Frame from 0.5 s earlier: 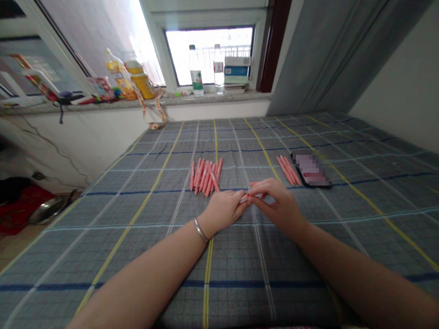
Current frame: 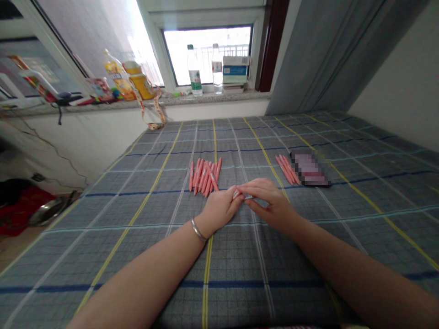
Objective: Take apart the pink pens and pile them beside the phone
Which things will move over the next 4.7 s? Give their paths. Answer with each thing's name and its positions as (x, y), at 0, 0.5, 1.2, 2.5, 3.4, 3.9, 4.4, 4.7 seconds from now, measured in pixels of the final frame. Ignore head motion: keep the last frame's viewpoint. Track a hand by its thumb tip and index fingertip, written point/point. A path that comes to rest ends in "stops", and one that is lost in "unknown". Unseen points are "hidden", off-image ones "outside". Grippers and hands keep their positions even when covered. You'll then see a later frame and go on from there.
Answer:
pink pen barrel with clip: (237, 193) (230, 186) (237, 186) (243, 194) (239, 188) (236, 187) (241, 194) (241, 193)
white pen refill: (250, 196) (250, 197) (257, 180) (252, 191) (254, 189) (255, 187) (255, 193) (253, 193)
left hand: (243, 196)/(239, 199) (236, 188)/(233, 196) (239, 190)/(240, 193) (244, 197)/(246, 190) (237, 190)/(240, 187) (233, 188)/(235, 187) (237, 194)/(240, 191) (235, 192)/(240, 190)
right hand: (248, 203)/(237, 192) (258, 199)/(253, 196) (263, 184)/(261, 183) (255, 191)/(250, 191) (257, 190)/(250, 190) (264, 187)/(263, 189) (264, 193)/(262, 194) (257, 195)/(253, 193)

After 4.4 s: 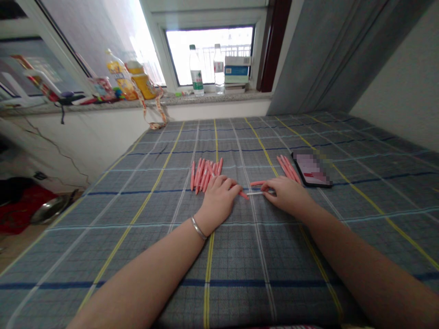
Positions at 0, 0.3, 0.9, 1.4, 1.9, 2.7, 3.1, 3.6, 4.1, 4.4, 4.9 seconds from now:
pink pen barrel with clip: (243, 194) (242, 193) (242, 193) (241, 193) (242, 199) (245, 200) (241, 198) (238, 194) (235, 193) stops
left hand: (238, 193)/(242, 190) (236, 192)/(242, 190) (238, 192)/(243, 190) (239, 193)/(241, 190) (244, 202)/(238, 197) (247, 204)/(243, 200) (242, 199)/(238, 199) (240, 195)/(239, 198) (242, 193)/(242, 198) stops
right hand: (265, 193)/(264, 194) (258, 194)/(254, 192) (253, 198)/(254, 199) (255, 198)/(255, 198) (249, 202)/(247, 198) (254, 201)/(254, 203) (255, 197)/(250, 195) (251, 195)/(253, 195) stops

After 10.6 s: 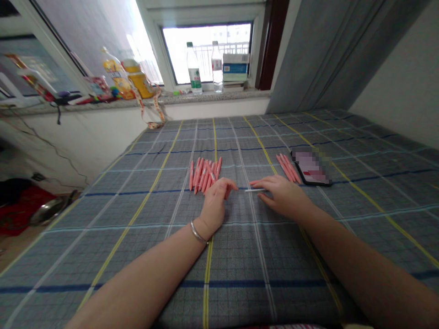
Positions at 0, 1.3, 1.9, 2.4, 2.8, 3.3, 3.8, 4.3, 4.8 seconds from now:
pink pen barrel with clip: (230, 187) (232, 181) (234, 187) (227, 184) (224, 183) (230, 188) (236, 188) (240, 191) (244, 194)
white pen refill: (255, 190) (259, 178) (254, 191) (251, 191) (246, 185) (252, 183) (257, 179) (258, 184) (254, 189)
left hand: (224, 181)/(236, 191) (234, 182)/(241, 179) (241, 190)/(244, 191) (234, 183)/(237, 185) (232, 181)/(234, 181) (238, 187)/(242, 188) (242, 189)/(245, 191) (244, 193)/(249, 193) (247, 197)/(249, 195)
right hand: (261, 194)/(253, 188) (263, 182)/(259, 182) (256, 193)/(248, 192) (259, 183)/(253, 185) (256, 187)/(252, 187) (261, 178)/(257, 179) (271, 168)/(266, 174) (269, 171)/(264, 179) (257, 185)/(252, 191)

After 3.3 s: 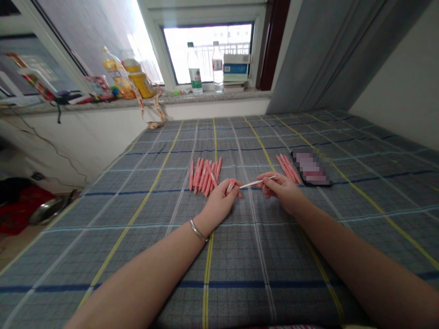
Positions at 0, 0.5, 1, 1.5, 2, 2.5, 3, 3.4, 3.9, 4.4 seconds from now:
pink pen barrel with clip: (230, 188) (236, 189) (240, 192) (244, 194) (242, 194) (240, 196) hidden hidden hidden hidden
white pen refill: (252, 184) (257, 179) (258, 184) (255, 189) (253, 190) (249, 192) (250, 191) (251, 195) (244, 192) (244, 191)
left hand: (238, 187)/(242, 189) (242, 189)/(245, 191) (244, 193)/(249, 193) (247, 198)/(249, 196) (245, 197)/(243, 201) (245, 198)/(242, 200) (243, 197)/(240, 201) (242, 199)/(239, 203) (237, 197)/(233, 201) (237, 196)/(233, 200)
right hand: (261, 179)/(257, 180) (271, 169)/(266, 174) (269, 172)/(264, 180) (257, 186)/(252, 191) (253, 193)/(252, 188) (256, 191)/(258, 198) (256, 201)/(256, 199) (257, 200)/(260, 202) (254, 200)/(250, 190) (257, 191)/(254, 187)

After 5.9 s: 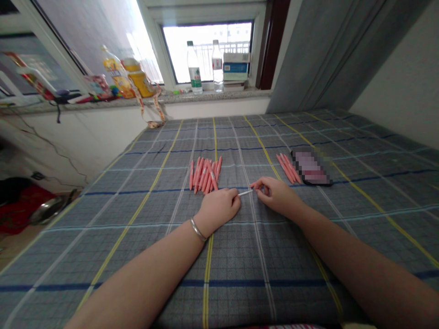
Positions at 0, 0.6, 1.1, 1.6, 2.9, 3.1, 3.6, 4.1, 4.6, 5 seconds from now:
right hand: (259, 191)/(256, 191) (258, 193)/(254, 193) (252, 196)/(252, 194) (254, 198)/(246, 182) (260, 190)/(256, 189) (260, 190)/(256, 189) (260, 189)/(255, 188) (259, 189)/(254, 188) (257, 191)/(252, 190) (257, 190)/(249, 189)

